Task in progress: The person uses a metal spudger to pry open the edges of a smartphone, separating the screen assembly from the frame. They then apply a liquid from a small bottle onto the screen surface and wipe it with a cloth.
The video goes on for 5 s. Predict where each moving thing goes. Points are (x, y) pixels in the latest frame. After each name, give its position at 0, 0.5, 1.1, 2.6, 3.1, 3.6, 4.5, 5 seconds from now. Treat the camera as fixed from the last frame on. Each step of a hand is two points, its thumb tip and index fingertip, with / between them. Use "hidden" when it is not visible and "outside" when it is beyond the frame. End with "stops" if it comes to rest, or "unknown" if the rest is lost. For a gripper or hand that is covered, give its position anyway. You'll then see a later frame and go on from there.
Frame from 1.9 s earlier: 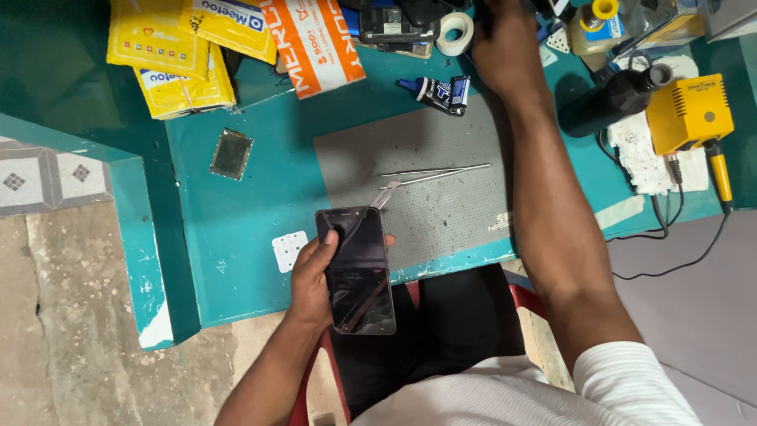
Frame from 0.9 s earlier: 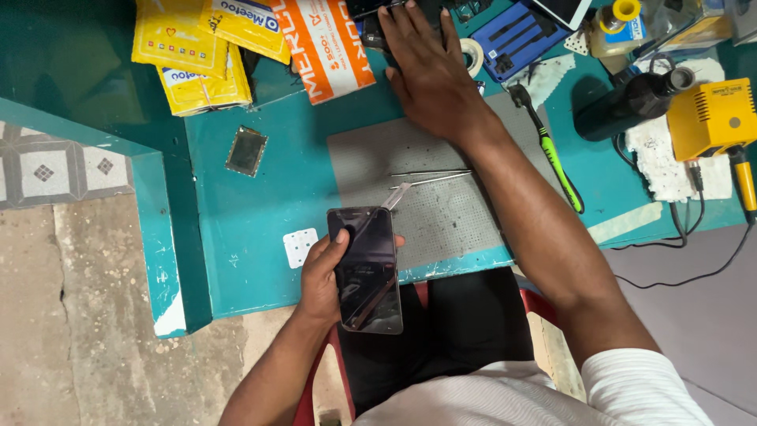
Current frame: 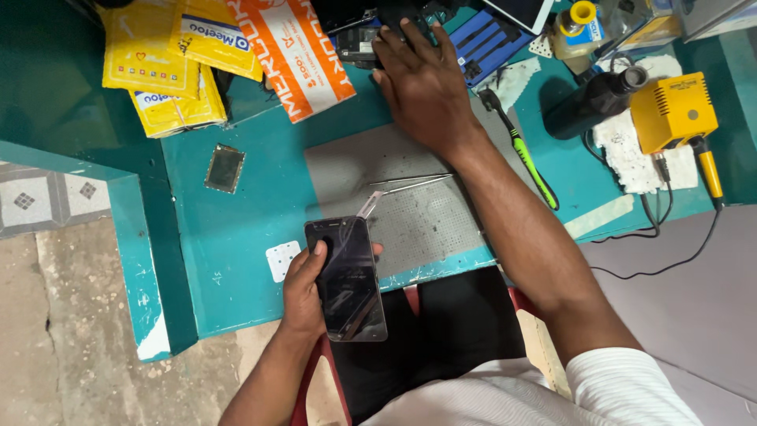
orange and white packet: (298, 59) (298, 59) (298, 59) (282, 67) (374, 20) hidden hidden hidden
right hand: (379, 74)/(379, 43) (390, 68)/(387, 35) (393, 70)/(383, 42) (334, 132)/(322, 96) (395, 63)/outside (507, 9)/outside outside outside

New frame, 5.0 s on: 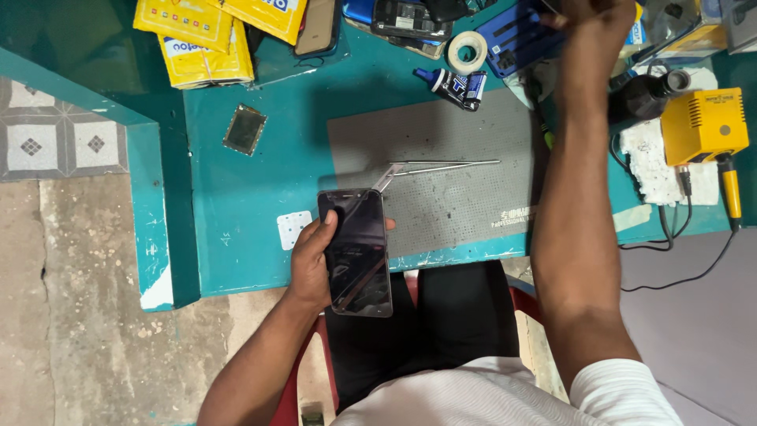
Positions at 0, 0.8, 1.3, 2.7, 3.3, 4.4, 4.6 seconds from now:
black smartphone: (356, 252) (357, 250) (357, 249) (361, 258) (360, 259) (369, 253) (373, 255)
small flat metal blade: (387, 178) (385, 178) (385, 175) (401, 213) (403, 221) (412, 212) (416, 212)
silver tweezers: hidden (447, 79) hidden (435, 223) (434, 221) (449, 227) (448, 229)
left hand: (329, 209)/(370, 209) (330, 208)/(368, 205) (328, 207)/(367, 205) (357, 273)/(369, 235) (361, 280)/(369, 239) (369, 269)/(371, 231) (373, 268)/(375, 231)
right hand: outside (420, 44)/(414, 26) unknown

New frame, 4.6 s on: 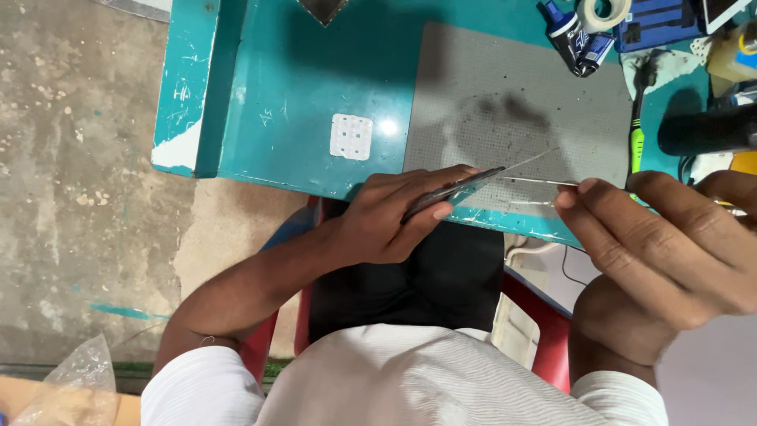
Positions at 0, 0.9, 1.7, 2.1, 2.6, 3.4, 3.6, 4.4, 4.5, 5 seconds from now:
black smartphone: (453, 193) (452, 196) (456, 188) (433, 193) (426, 200) (423, 205) stops
small flat metal blade: (528, 160) (528, 172) (528, 148) (517, 149) (510, 164) (505, 171) (506, 177) stops
silver tweezers: (568, 187) (545, 203) (550, 161) (541, 140) (517, 144) (492, 141) (492, 141) (483, 134) (481, 134) (478, 139)
left hand: (448, 207)/(466, 167) (446, 210)/(463, 172) (450, 190)/(463, 182) (412, 123)/(485, 162) (426, 117)/(478, 171) (428, 122)/(469, 182) (431, 123)/(468, 188) (427, 123)/(468, 181) (428, 123)/(469, 181) (429, 125)/(463, 190)
right hand: (578, 220)/(560, 205) (563, 204)/(557, 191) (553, 139)/(565, 150) (546, 127)/(548, 132) (515, 138)/(509, 136) (499, 134)/(486, 139) (490, 145)/(482, 141) (480, 129)/(472, 132) (481, 129)/(473, 132) (485, 121)/(470, 130)

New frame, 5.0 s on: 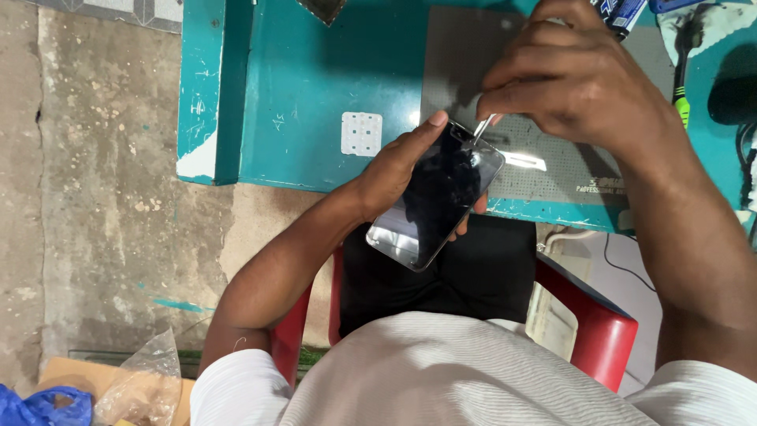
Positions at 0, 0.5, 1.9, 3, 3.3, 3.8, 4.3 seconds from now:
black smartphone: (435, 195) (450, 204) (435, 171) (421, 179) (424, 179) (414, 172) (422, 176)
small flat metal blade: (525, 161) (540, 179) (512, 118) (490, 141) (491, 138) (470, 116) (480, 121)
silver tweezers: (487, 121) (464, 96) (515, 56) (505, 52) stops
left hand: (438, 109)/(480, 176) (435, 114)/(493, 184) (388, 125)/(474, 159) (373, 152)/(464, 145) (381, 150)/(467, 143) (357, 119)/(452, 141) (374, 121)/(456, 145)
right hand: (502, 100)/(485, 111) (474, 91)/(465, 86) (512, 75)/(512, 44) (507, 125)/(512, 116) (504, 120)/(510, 116) (490, 109)/(491, 107) (495, 102)/(498, 110)

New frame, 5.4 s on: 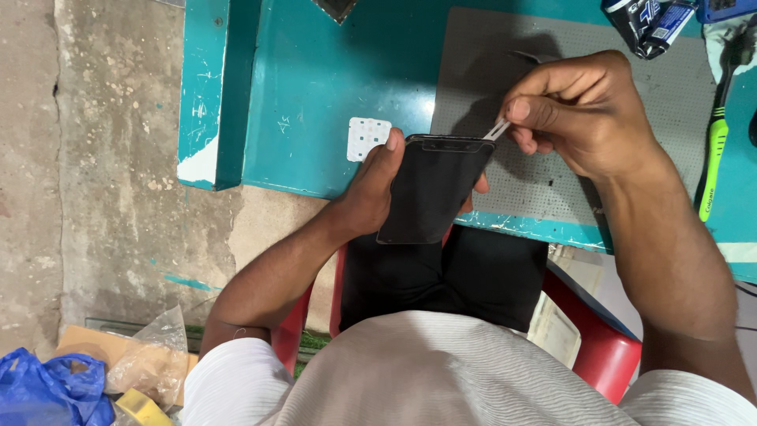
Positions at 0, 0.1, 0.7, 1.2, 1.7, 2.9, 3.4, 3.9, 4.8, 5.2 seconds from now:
black smartphone: (433, 188) (433, 189) (433, 187) (424, 177) (420, 171) stops
small flat metal blade: (498, 129) (498, 130) (499, 128) (488, 116) (480, 107) (482, 119) (478, 117) (479, 119) (494, 124) (510, 116)
left hand: (389, 130)/(476, 175) (391, 130)/(476, 175) (387, 129)/(475, 175) (367, 114)/(467, 136) (359, 101)/(461, 119) (378, 104)/(456, 133) (382, 112)/(375, 167) (381, 108)/(370, 166) (373, 111)/(366, 165) (369, 111)/(370, 160)
right hand: (515, 105)/(511, 116) (515, 106)/(510, 115) (517, 107)/(517, 115) (510, 102)/(509, 107) (500, 100)/(495, 99) (494, 114)/(491, 107) (489, 119)/(487, 110) (493, 123)/(488, 114) (520, 121)/(522, 108) (539, 97)/(542, 95)

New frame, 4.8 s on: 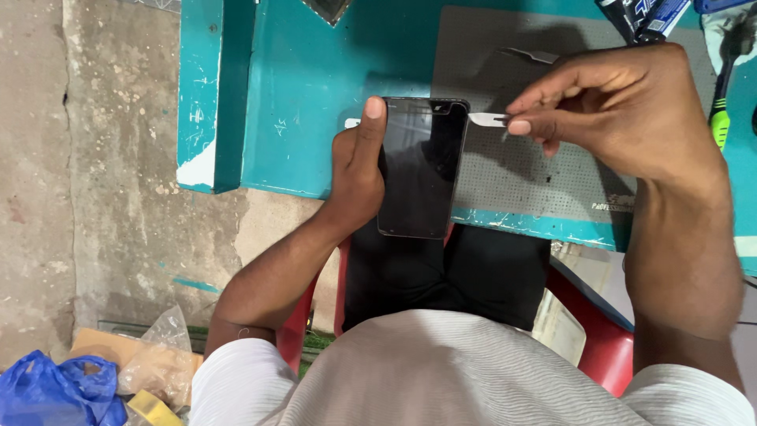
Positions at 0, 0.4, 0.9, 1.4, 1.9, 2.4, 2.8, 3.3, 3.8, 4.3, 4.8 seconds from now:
small flat metal blade: (491, 120) (506, 111) (510, 100) (518, 80) (523, 54) (543, 65) (562, 47) (566, 154) (493, 133) (490, 115) (497, 130)
left hand: (369, 109)/(363, 163) (365, 108)/(367, 158) (367, 109)/(363, 161) (367, 108)/(362, 163) (367, 108)/(363, 162) (367, 107)/(363, 162) (368, 109)/(363, 163) (367, 110)/(361, 165) (353, 111)/(369, 157) (355, 130)/(371, 170) (371, 150)/(416, 145)
right hand: (517, 116)/(519, 103) (535, 91)/(538, 89) (538, 91)/(542, 88) (550, 69)/(540, 66) (549, 61)/(543, 45) (566, 68)/(571, 62) (596, 73)/(584, 78) (746, 188)/(585, 157) (530, 142)/(527, 128) (520, 103)/(530, 90) (512, 139)/(529, 139)

